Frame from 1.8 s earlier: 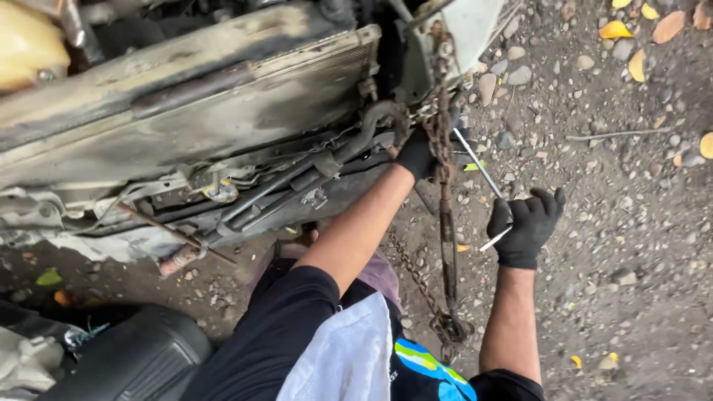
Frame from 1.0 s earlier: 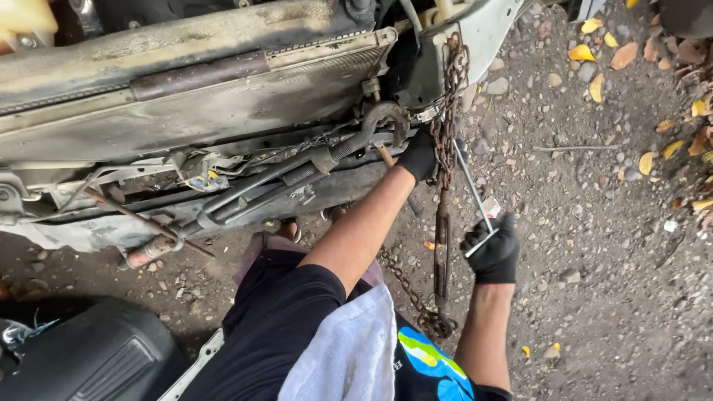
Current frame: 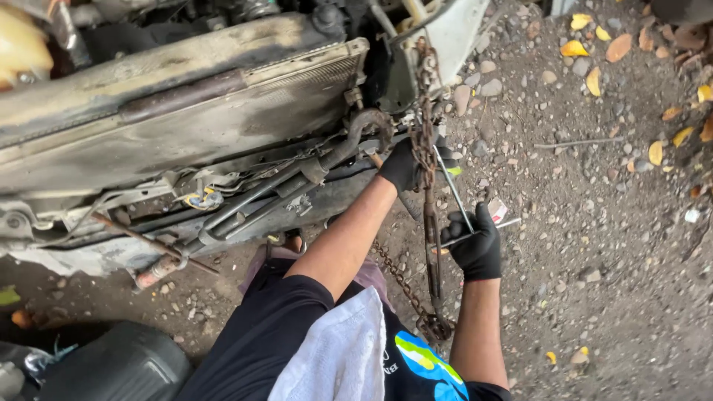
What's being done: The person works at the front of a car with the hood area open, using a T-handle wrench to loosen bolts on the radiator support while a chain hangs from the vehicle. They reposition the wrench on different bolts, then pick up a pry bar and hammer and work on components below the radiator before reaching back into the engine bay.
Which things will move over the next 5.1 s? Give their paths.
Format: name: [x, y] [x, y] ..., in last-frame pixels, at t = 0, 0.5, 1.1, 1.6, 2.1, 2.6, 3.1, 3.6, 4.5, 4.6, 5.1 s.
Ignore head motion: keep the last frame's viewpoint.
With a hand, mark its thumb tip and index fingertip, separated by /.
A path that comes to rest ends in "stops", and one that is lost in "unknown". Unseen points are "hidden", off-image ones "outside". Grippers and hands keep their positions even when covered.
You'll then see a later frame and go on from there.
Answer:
silver T-handle wrench: [455, 192] [422, 203] [452, 191] [449, 189] [446, 195] [454, 194] [449, 194] [448, 195] [452, 188] [452, 186] [464, 174]
left hand: [434, 134]/[442, 143] [407, 135]/[414, 144] [420, 132]/[422, 145] [426, 133]/[426, 146] [422, 135]/[422, 147] [422, 135]/[421, 148] [422, 133]/[421, 147] [420, 131]/[413, 148] [419, 135]/[421, 134] [413, 133]/[424, 132] [425, 128]/[432, 132]
right hand: [485, 207]/[461, 223] [458, 228]/[440, 231] [480, 236]/[514, 220] [480, 208]/[456, 224] [487, 227]/[461, 231] [479, 237]/[501, 219] [475, 215]/[456, 227] [490, 223]/[469, 229] [482, 210]/[459, 215] [487, 215]/[465, 216] [504, 207]/[479, 217]

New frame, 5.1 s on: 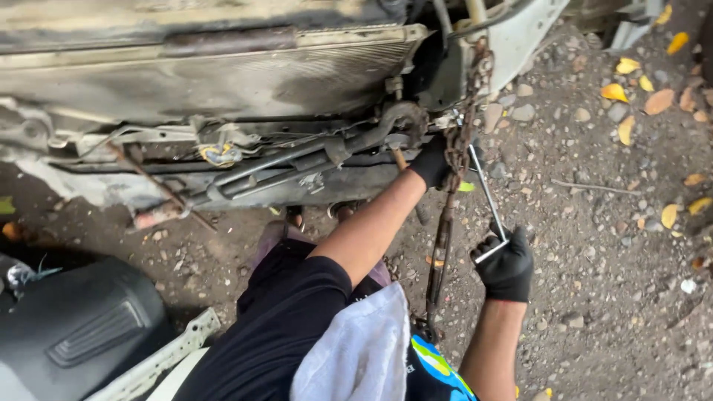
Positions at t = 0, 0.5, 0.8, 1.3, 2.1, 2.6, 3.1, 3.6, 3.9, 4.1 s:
silver T-handle wrench: [486, 189] [490, 197] [494, 189] [500, 199] [487, 200] [491, 192] [497, 193] stops
left hand: [456, 135]/[462, 140] [479, 140]/[489, 148] [483, 141]/[498, 144] [479, 139]/[489, 143] [459, 139]/[466, 147] [457, 140]/[466, 146] [489, 142]/[486, 153] [491, 141]/[492, 149] [485, 141]/[491, 147] [482, 140]/[487, 147]
right hand: [520, 230]/[493, 234] [482, 236]/[491, 241] [501, 236]/[488, 249] [519, 255]/[500, 246] [506, 259]/[541, 251] [496, 222]/[514, 221] [523, 227]/[503, 237] [529, 223]/[506, 236] [514, 228]/[510, 236] [506, 229]/[502, 231]

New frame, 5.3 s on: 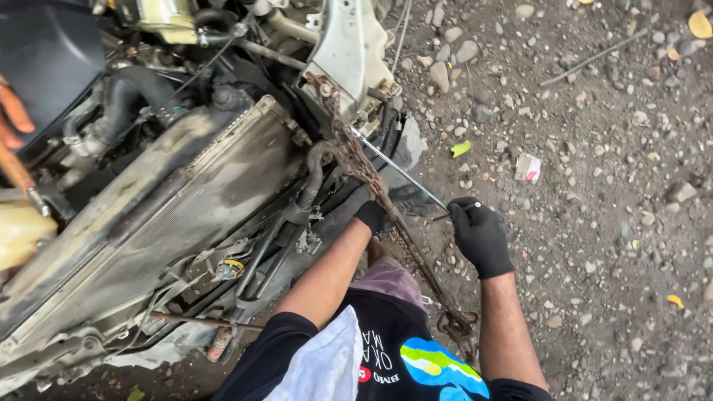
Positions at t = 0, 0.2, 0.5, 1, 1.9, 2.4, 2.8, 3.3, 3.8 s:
silver T-handle wrench: [403, 174] [407, 176] [413, 173] [424, 173] [418, 177] [408, 181] [411, 180] [413, 182] [465, 172]
left hand: [412, 214]/[408, 204] [449, 223]/[452, 219] [462, 218]/[461, 221] [465, 225]/[481, 214] [455, 216]/[453, 235] [448, 236]/[443, 257] [451, 240]/[444, 254] [460, 245]/[446, 274] [375, 241]/[381, 234]
right hand: [456, 206]/[454, 205] [453, 206]/[451, 204] [446, 190]/[462, 165] [448, 159]/[459, 178] [468, 206]/[477, 183] [449, 217]/[453, 200] [446, 218]/[460, 213] [450, 223]/[462, 218] [491, 212]/[495, 209]

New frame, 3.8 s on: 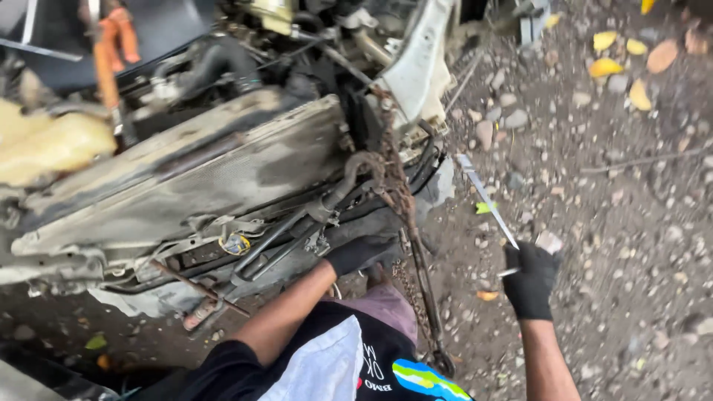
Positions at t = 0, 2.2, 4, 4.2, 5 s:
hammer with orange handle: [109, 89] [109, 89] hidden hidden [79, 249]
left hand: [388, 250]/[395, 247] [228, 347]/[243, 351] [224, 361]/[239, 359] [228, 361]/[242, 356] [167, 334]/[174, 334]
right hand: [505, 248]/[510, 246] [88, 53]/[82, 56] outside outside [76, 253]/[90, 246]

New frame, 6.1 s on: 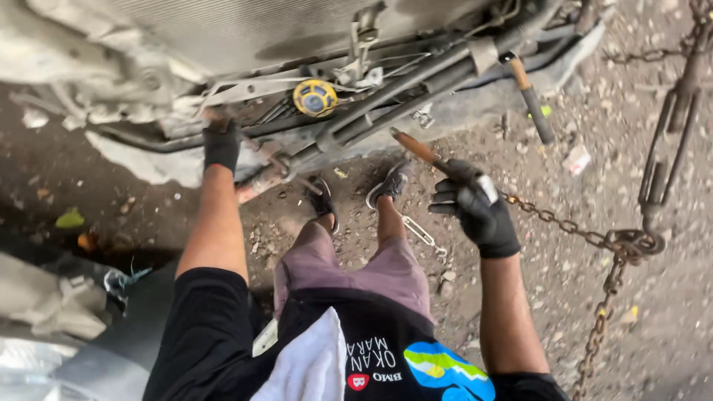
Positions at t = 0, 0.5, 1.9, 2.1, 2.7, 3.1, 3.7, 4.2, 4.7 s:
hammer with orange handle: [440, 163] [435, 139] [443, 141] [479, 161] outside hidden hidden hidden hidden
large gray turnbuckle with hook: [401, 98] [401, 98] [401, 98] [401, 98] [401, 98] [401, 98] [397, 125] [406, 115] [402, 121]
rusty socket bar: [262, 150] [294, 129] [307, 113] [278, 116] [157, 120] [152, 127] [144, 151] [118, 138] [174, 127]
left hand: [235, 118]/[225, 118] [242, 113]/[221, 113] [249, 115]/[212, 112] [250, 116]/[227, 118] [252, 120]/[218, 120] [241, 121]/[215, 122] [230, 116]/[183, 107] [230, 97]/[184, 89] [228, 110]/[184, 106]
right hand: [463, 189]/[450, 164] [446, 183]/[445, 172] [445, 169]/[457, 165] [462, 189]/[474, 186] outside outside [393, 145]/[401, 115] [375, 140]/[384, 119] [379, 134]/[385, 107]

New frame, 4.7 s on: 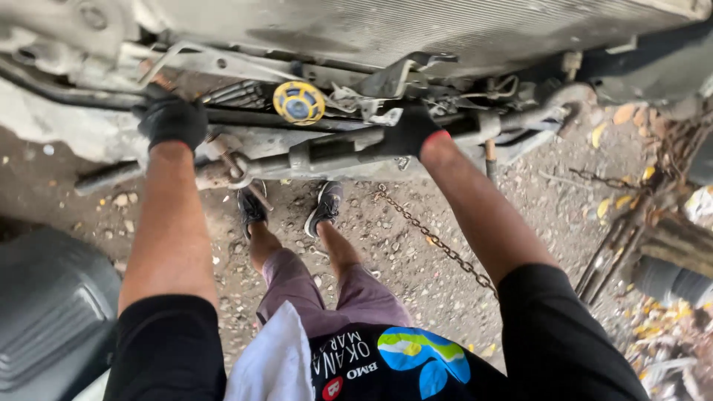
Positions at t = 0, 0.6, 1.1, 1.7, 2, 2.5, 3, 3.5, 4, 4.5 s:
large gray turnbuckle with hook: [390, 141] [385, 153] [390, 178] [377, 234] [374, 231] [336, 211] [310, 155] [294, 172] stops
rusty socket bar: [212, 143] [211, 154] [206, 136] [183, 150] [111, 219] [161, 358] [173, 372] [255, 362] [432, 350] [514, 289]
left hand: [203, 99]/[145, 84] [199, 114]/[151, 98] [191, 87]/[147, 65] [178, 129]/[141, 101] [93, 217]/[45, 203] [163, 345]/[139, 347] [175, 366]/[165, 362] [252, 367]/[248, 354] outside [457, 367]/[472, 333]
right hand: [378, 156]/[387, 129] [368, 158]/[373, 143] [382, 188]/[378, 185] [362, 244]/[358, 231] [356, 249]/[353, 238] [321, 235]/[320, 229] [301, 193]/[304, 173] [361, 308]/[362, 301] [421, 326]/[405, 326] [501, 313]/[486, 298]

